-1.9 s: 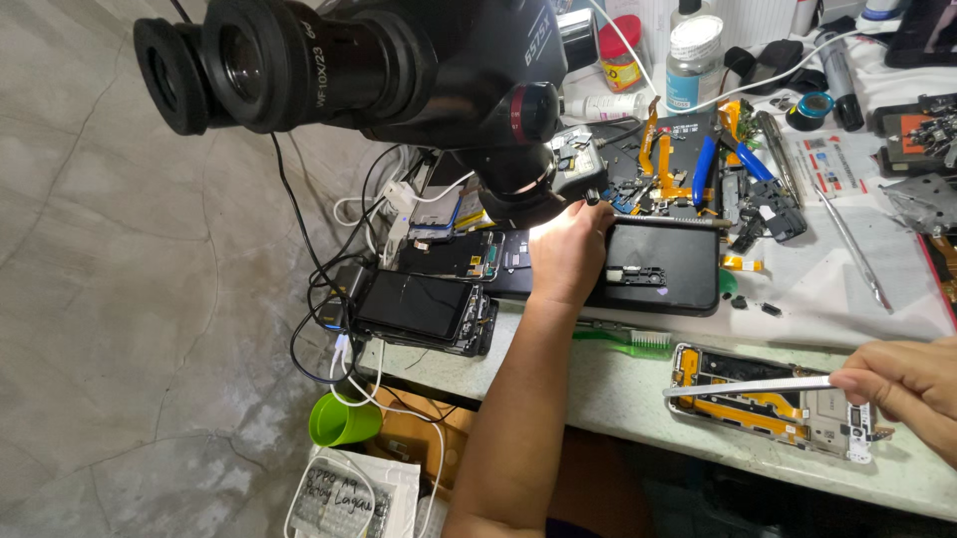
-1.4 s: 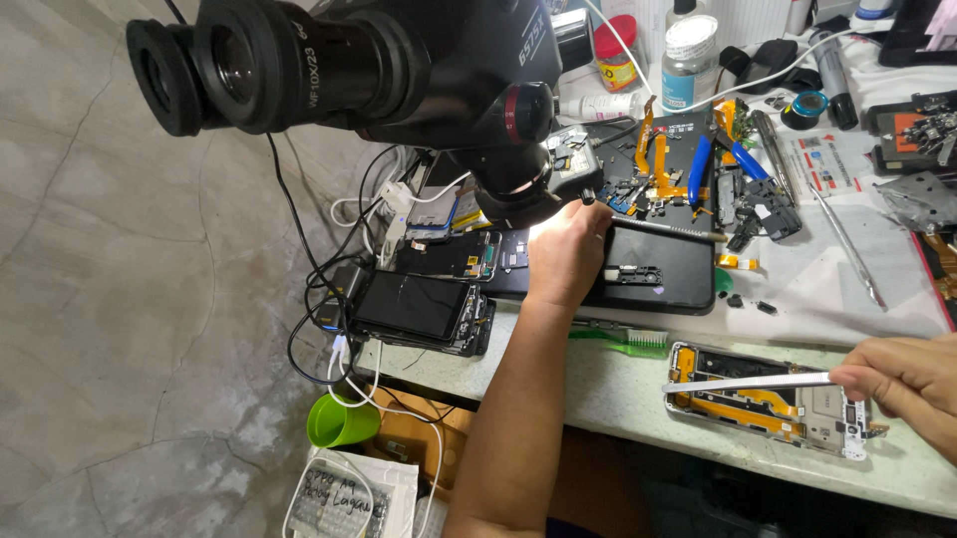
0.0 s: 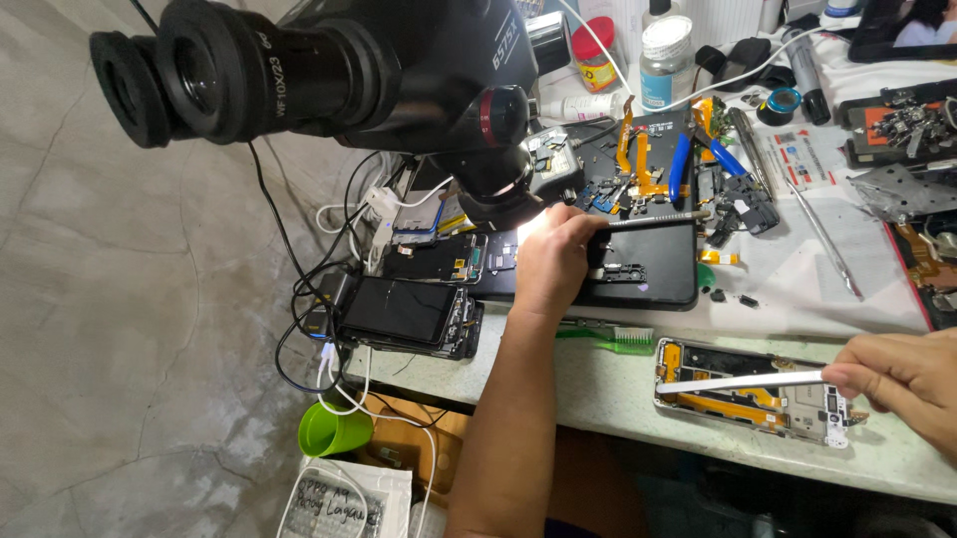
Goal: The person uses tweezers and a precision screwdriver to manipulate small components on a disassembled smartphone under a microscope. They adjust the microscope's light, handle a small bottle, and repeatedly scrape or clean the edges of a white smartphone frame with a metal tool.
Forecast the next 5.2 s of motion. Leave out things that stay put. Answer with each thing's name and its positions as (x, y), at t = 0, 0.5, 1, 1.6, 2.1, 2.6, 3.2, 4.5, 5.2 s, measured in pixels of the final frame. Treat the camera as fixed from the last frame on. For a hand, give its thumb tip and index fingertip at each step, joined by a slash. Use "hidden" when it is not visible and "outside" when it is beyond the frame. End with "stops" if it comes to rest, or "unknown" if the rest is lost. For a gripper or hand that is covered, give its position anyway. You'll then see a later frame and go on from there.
curved metal tweezers: (755, 381) (753, 395) (759, 397) (774, 377) (785, 353) (794, 349) (805, 343) (826, 347) (835, 348)
left hand: (586, 232)/(605, 222) (581, 220)/(591, 218) (614, 247)/(617, 241) (605, 231)/(606, 229) (653, 209)/(646, 205) (736, 221)/(735, 221) (614, 230)/(628, 228) (833, 166)/(829, 172) (815, 178)/(816, 182)
right hand: (829, 371)/(843, 392) (827, 405)/(847, 413) (837, 411)/(850, 410) (851, 382)/(868, 385) (883, 347)/(891, 370) unknown

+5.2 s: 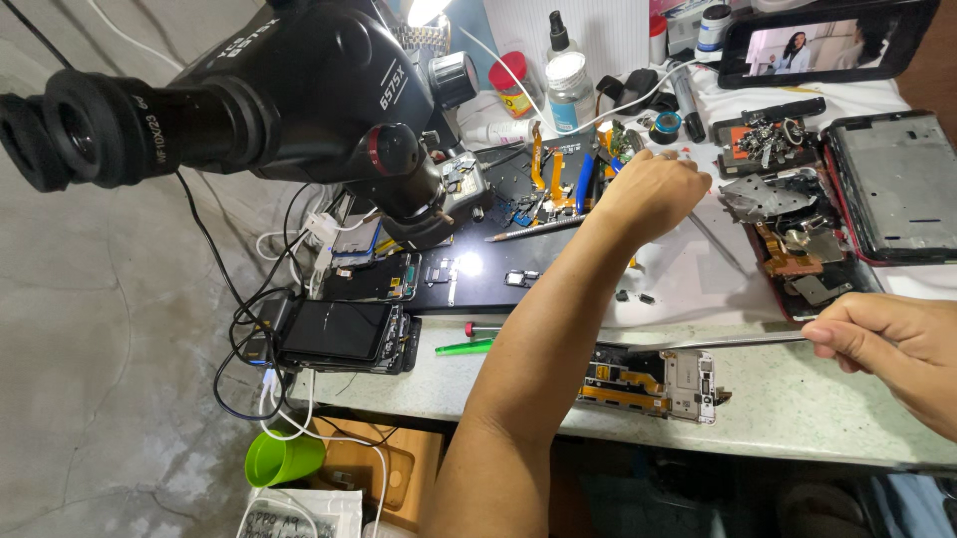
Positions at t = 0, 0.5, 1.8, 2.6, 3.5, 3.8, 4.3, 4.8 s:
curved metal tweezers: (725, 341) (723, 341) (519, 346) (544, 369) (579, 386) (582, 384) (568, 376) (562, 371)
white smartphone frame with screen and orange flex cables: (637, 381) (637, 381) (637, 381) (676, 388) stops
left hand: (690, 190)/(694, 192) (692, 193)/(689, 198) (514, 359)/(509, 342) (536, 381)/(543, 359) (555, 395)/(575, 378) (554, 398)/(578, 379) (554, 387)/(562, 367) (545, 385)/(553, 362)
right hand: (815, 330)/(831, 350) (815, 330)/(818, 345) (657, 384)/(658, 358) (697, 436)/(700, 383) (689, 433)/(673, 347) (691, 436)/(671, 343) stops

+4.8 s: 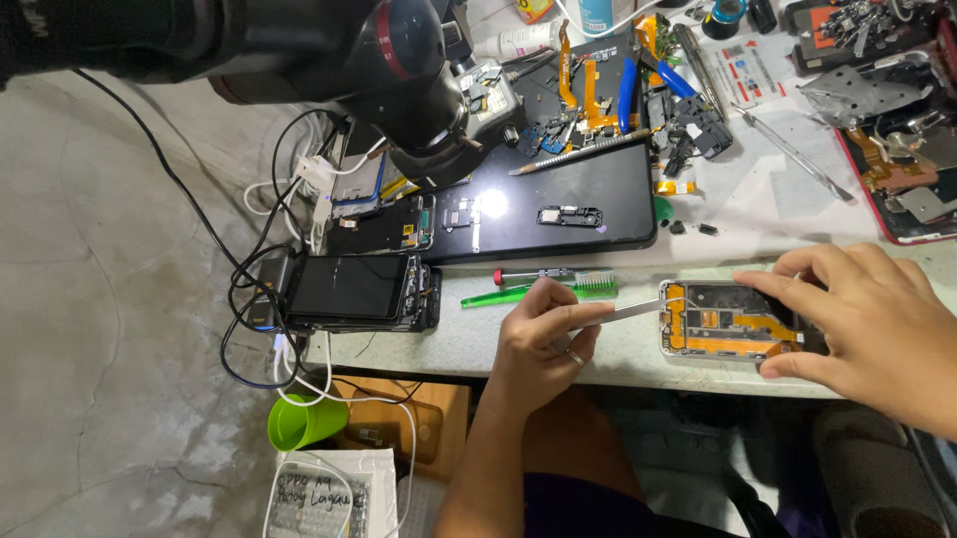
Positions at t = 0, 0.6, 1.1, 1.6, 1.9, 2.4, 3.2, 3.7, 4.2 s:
curved metal tweezers: (621, 314) (604, 313) (584, 297) (600, 302) (594, 312) (596, 312) (604, 333) stops
left hand: (598, 331)/(612, 304) (592, 325)/(592, 306) (577, 316)/(563, 303) (584, 317)/(581, 304) (580, 317)/(581, 308) (552, 327)/(576, 311) (574, 347)/(598, 340) (575, 341)/(599, 335) (574, 338)/(594, 333)

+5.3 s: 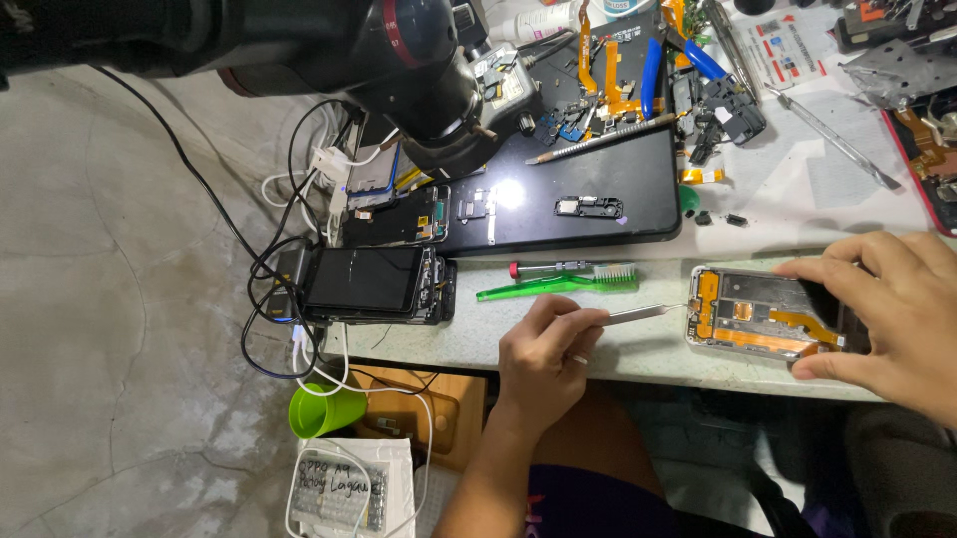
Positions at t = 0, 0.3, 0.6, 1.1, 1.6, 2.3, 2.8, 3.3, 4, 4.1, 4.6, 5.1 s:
curved metal tweezers: (616, 318) (619, 311) (617, 316) (626, 338) (619, 323) (617, 319) (618, 318) (618, 321) (620, 321) (619, 322) (617, 324) (583, 303)
white smartphone frame with screen and orange flex cables: (782, 315) (783, 316) (783, 313) (785, 317) (782, 317) (792, 317) (790, 315) (789, 316) (793, 315) (792, 316) (792, 321) (757, 317)
left hand: (598, 325)/(601, 314) (593, 321)/(595, 311) (593, 327)/(600, 317) (599, 347)/(608, 335) (592, 331)/(598, 323) (588, 335)/(601, 320) (588, 334)/(603, 317) (592, 333)/(603, 320) (589, 337)/(602, 322) (590, 338)/(602, 322) (588, 338)/(598, 324) (568, 320)/(564, 306)
right hand: (797, 372)/(784, 260) (797, 372)/(784, 262) (796, 370)/(789, 264) (804, 378)/(783, 268) (908, 378)/(883, 270) (882, 383)/(866, 307) (909, 390)/(906, 281) (901, 387)/(908, 288) (883, 392)/(877, 316) (879, 394)/(871, 319) (878, 386)/(873, 329) (843, 284)/(835, 282)

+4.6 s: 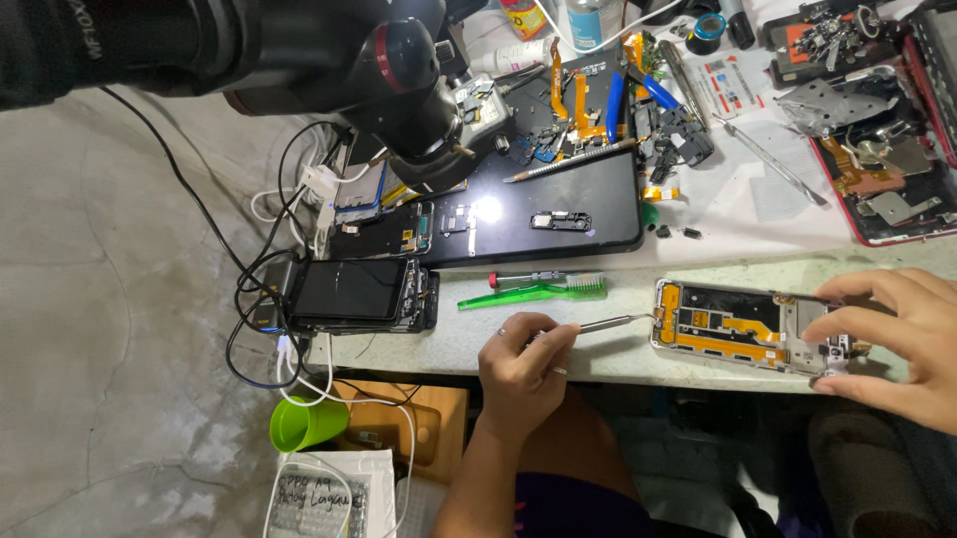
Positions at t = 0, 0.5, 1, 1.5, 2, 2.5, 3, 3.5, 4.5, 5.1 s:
curved metal tweezers: (589, 327) (559, 308) (570, 322) (566, 319) (534, 203) (529, 193) stops
white smartphone frame with screen and orange flex cables: (751, 329) (719, 325) (693, 314) (688, 311) stops
slim metal precision knife: (573, 161) (573, 161) (573, 161) (573, 161) (573, 161) (573, 161) (573, 161) (573, 161) (576, 163) (595, 225)
left hand: (563, 341)/(572, 327) (545, 325)/(541, 311) (543, 340)/(551, 324) (547, 330)/(549, 320) (518, 197)/(522, 192) (524, 282)/(536, 264) (535, 289)/(531, 282) (490, 273)/(477, 270) (511, 264)/(505, 264) (523, 273)/(513, 255)
right hand: (825, 386)/(819, 334) (791, 293)/(786, 292) (759, 292)/(762, 277) (691, 360)/(686, 291) (683, 354)/(679, 296) (697, 356)/(687, 302) (695, 353)/(688, 311) (769, 238)/(779, 242) (621, 152)/(612, 157) (654, 241)/(626, 224)

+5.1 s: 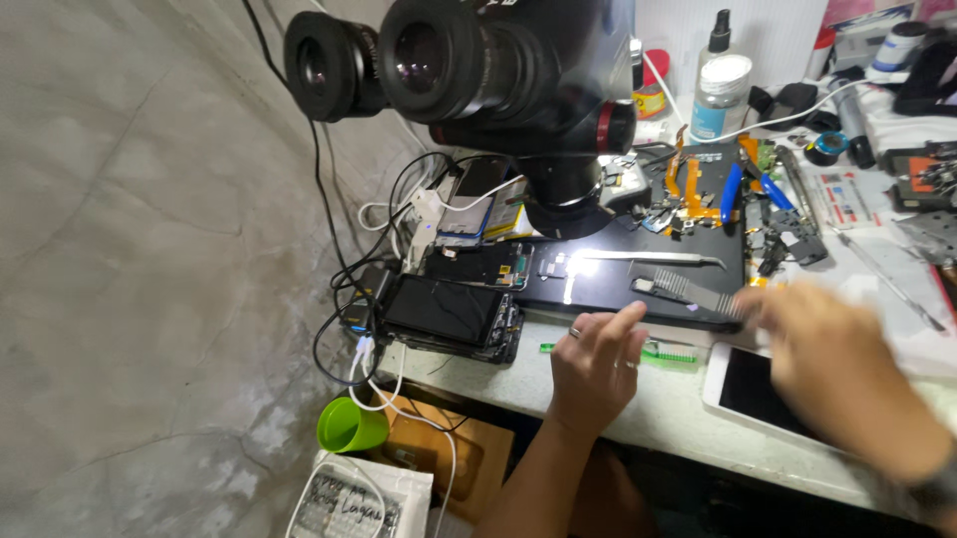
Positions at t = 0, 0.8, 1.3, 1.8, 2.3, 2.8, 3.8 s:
slim metal precision knife: (700, 297) (628, 356) (651, 361) (643, 371) (667, 434) (700, 422) (699, 429)
small clear bottle with blue label: (718, 108) (718, 108) (726, 102) (823, 55) (755, 451) (757, 487) (783, 484)
white bottle cap: (725, 70) (725, 70) (733, 64) (900, 12) (838, 453) (848, 536) (929, 533)
left hand: (643, 327)/(640, 309) (650, 336)/(656, 319) (686, 361)/(671, 350) (675, 347)/(666, 337) (737, 483)/(709, 433) (703, 428)/(723, 431) (710, 415)/(730, 420)
right hand: (771, 326)/(744, 303) (760, 294)/(768, 281) (701, 90)/(733, 52) (843, 90)/(878, 60) (844, 419)/(828, 412) outside/(764, 514) outside/(854, 459)

